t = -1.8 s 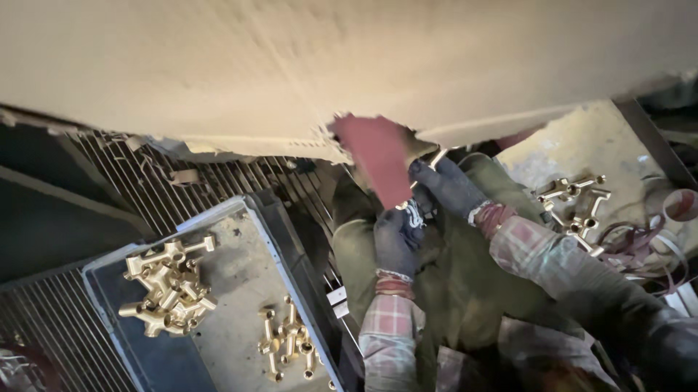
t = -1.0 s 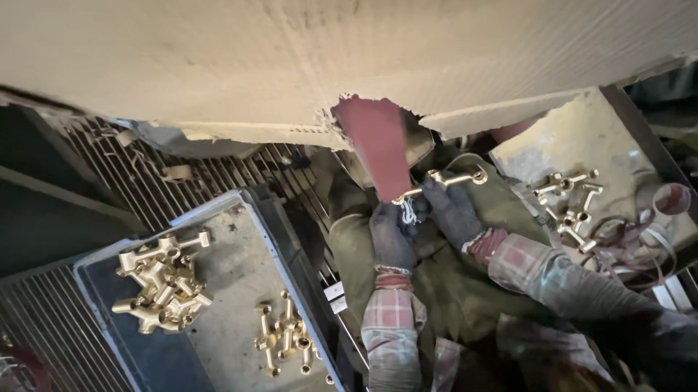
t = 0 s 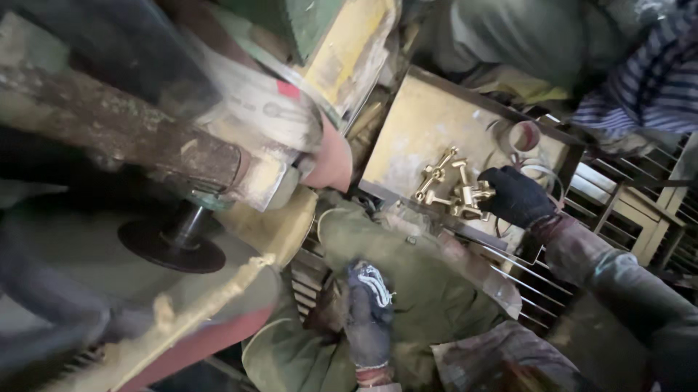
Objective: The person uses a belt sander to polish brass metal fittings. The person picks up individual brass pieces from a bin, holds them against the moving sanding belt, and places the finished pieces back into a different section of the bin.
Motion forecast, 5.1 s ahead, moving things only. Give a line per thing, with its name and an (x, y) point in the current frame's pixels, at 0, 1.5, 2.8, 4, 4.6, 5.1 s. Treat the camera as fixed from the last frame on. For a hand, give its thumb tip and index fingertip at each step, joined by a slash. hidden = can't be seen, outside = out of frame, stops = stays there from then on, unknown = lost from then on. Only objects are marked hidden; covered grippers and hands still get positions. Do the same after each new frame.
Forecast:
brass faucet fitting: (471, 197) hidden (388, 199) (388, 199) (388, 199) hidden
brass faucet fitting: hidden hidden (336, 304) (299, 284) (300, 283) (285, 262)
left hand: (356, 284)/(361, 263) (242, 389)/outside (311, 309)/(299, 289) (268, 271)/(266, 261) (275, 275)/(267, 268) (287, 268)/(273, 251)
right hand: (478, 202)/(479, 179) (380, 251)/(370, 234) (341, 325)/(312, 297) (295, 312)/(273, 299) (298, 313)/(277, 297) (281, 292)/(274, 278)

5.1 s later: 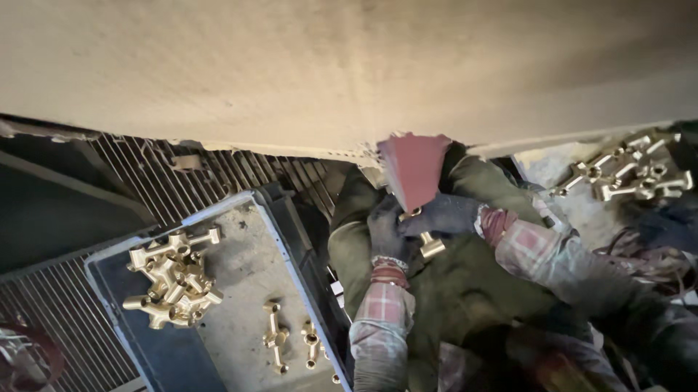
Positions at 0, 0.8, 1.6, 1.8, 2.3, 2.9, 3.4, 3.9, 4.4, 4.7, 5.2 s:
brass faucet fitting: (414, 216) (438, 230) (496, 329) (462, 284) (431, 228) (430, 241) (426, 228) (426, 229) (455, 271) (475, 306) (481, 268)
left hand: (409, 222)/(408, 201) (421, 227)/(423, 222) (482, 318)/(462, 290) (443, 271)/(435, 248) (416, 223)/(412, 208) (407, 222)/(403, 211) (412, 212)/(406, 202) (411, 216)/(409, 207) (424, 255)/(414, 235) (476, 326)/(446, 277) (464, 315)/(425, 270)
right hand: (406, 237)/(398, 223) (433, 251)/(424, 233) (493, 352)/(459, 311) (459, 304)/(436, 266) (424, 250)/(410, 231) (422, 259)/(414, 244) (417, 251)/(406, 233) (421, 252)/(412, 238) (461, 302)/(440, 275) (495, 329)/(456, 305) (468, 285)/(455, 250)

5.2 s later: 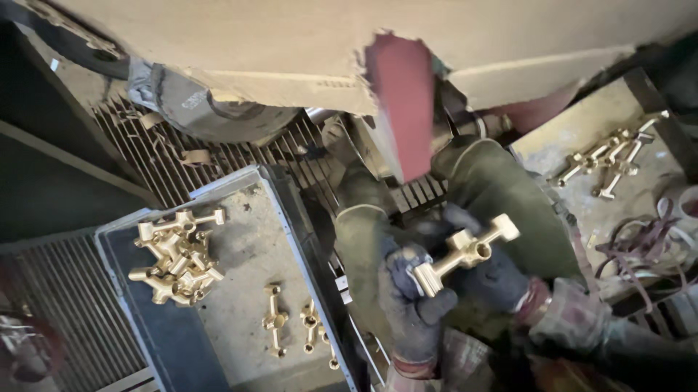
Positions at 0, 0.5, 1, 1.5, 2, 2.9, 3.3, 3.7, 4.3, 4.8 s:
brass faucet fitting: (469, 252) (462, 214) (422, 179) (447, 182) (476, 231) (485, 259) (462, 203) (437, 169) (451, 183) (474, 233)
left hand: (452, 295)/(414, 252) (412, 245)/(424, 227) (398, 196)/(414, 199) (395, 197)/(413, 197) (415, 235)/(428, 223) (422, 277)/(433, 262) (406, 224)/(426, 219) (401, 197)/(420, 201) (402, 191)/(417, 195) (407, 244)/(416, 226)
right hand: (455, 270)/(442, 236) (457, 232)/(444, 205) (427, 165)/(423, 171) (437, 184)/(433, 198) (470, 246)/(464, 237) (493, 277)/(468, 243) (457, 219)/(453, 198) (436, 170)/(429, 169) (446, 182)/(437, 190) (474, 255)/(452, 215)

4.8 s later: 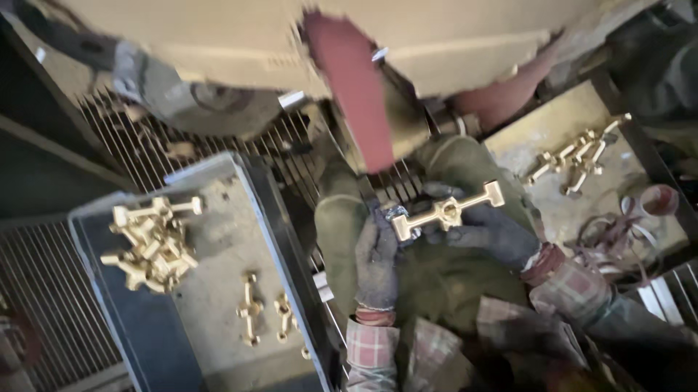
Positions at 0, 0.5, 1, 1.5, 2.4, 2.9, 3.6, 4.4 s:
brass faucet fitting: (448, 211) (468, 232) (409, 211) (406, 197) (408, 222) (398, 203) (458, 297) (393, 216)
left hand: (387, 222)/(396, 207) (400, 255)/(392, 232) (392, 190)/(393, 186) (385, 189)/(386, 181) (385, 204)/(385, 199) (379, 201)/(386, 192) (437, 276)/(422, 252) (375, 198)/(379, 196)
right hand: (448, 230)/(430, 197) (446, 256)/(445, 216) (403, 231)/(389, 210) (399, 217)/(383, 195) (402, 241)/(381, 216) (394, 216)/(382, 204) (466, 324)/(441, 286) (384, 237)/(378, 220)

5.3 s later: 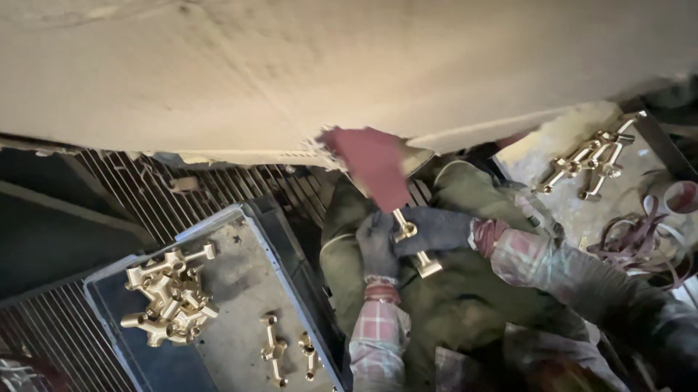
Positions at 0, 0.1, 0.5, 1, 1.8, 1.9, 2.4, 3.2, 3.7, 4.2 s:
brass faucet fitting: (407, 230) (405, 222) (419, 242) (413, 208) (450, 275) (433, 259) (473, 243) (415, 176) (434, 171) (447, 189)
left hand: (387, 216)/(393, 214) (388, 214)/(392, 209) (397, 223)/(394, 214) (400, 206)/(397, 197) (464, 297)/(432, 258) (464, 287)/(426, 256) (401, 281)/(409, 245) (391, 196)/(406, 195) (392, 188)/(407, 185) (394, 206)/(414, 202)
right hand: (397, 252)/(387, 234) (394, 240)/(392, 228) (413, 264)/(396, 240) (400, 224)/(397, 218) (475, 294)/(446, 262) (464, 268)/(450, 245) (471, 262)/(449, 232) (413, 169)/(410, 175) (430, 171)/(424, 182) (447, 199)/(437, 207)

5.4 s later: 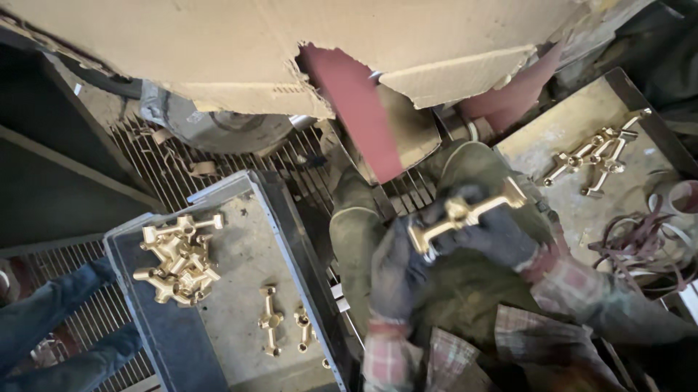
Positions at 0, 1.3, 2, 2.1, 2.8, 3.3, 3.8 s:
brass faucet fitting: (462, 216) (434, 173) (581, 237) (603, 240) (585, 174) hidden hidden
left hand: (405, 237)/(406, 214) (388, 183)/(409, 181) (468, 229)/(480, 220) (455, 234)/(470, 227) (471, 228)/(476, 218) (351, 298)/(337, 298) (328, 302)/(322, 299)
right hand: (453, 234)/(450, 208) (426, 177)/(422, 185) (554, 248)/(567, 230) (574, 243)/(587, 239) (608, 169)/(608, 176) (462, 269)/(462, 260) (458, 243)/(457, 240)

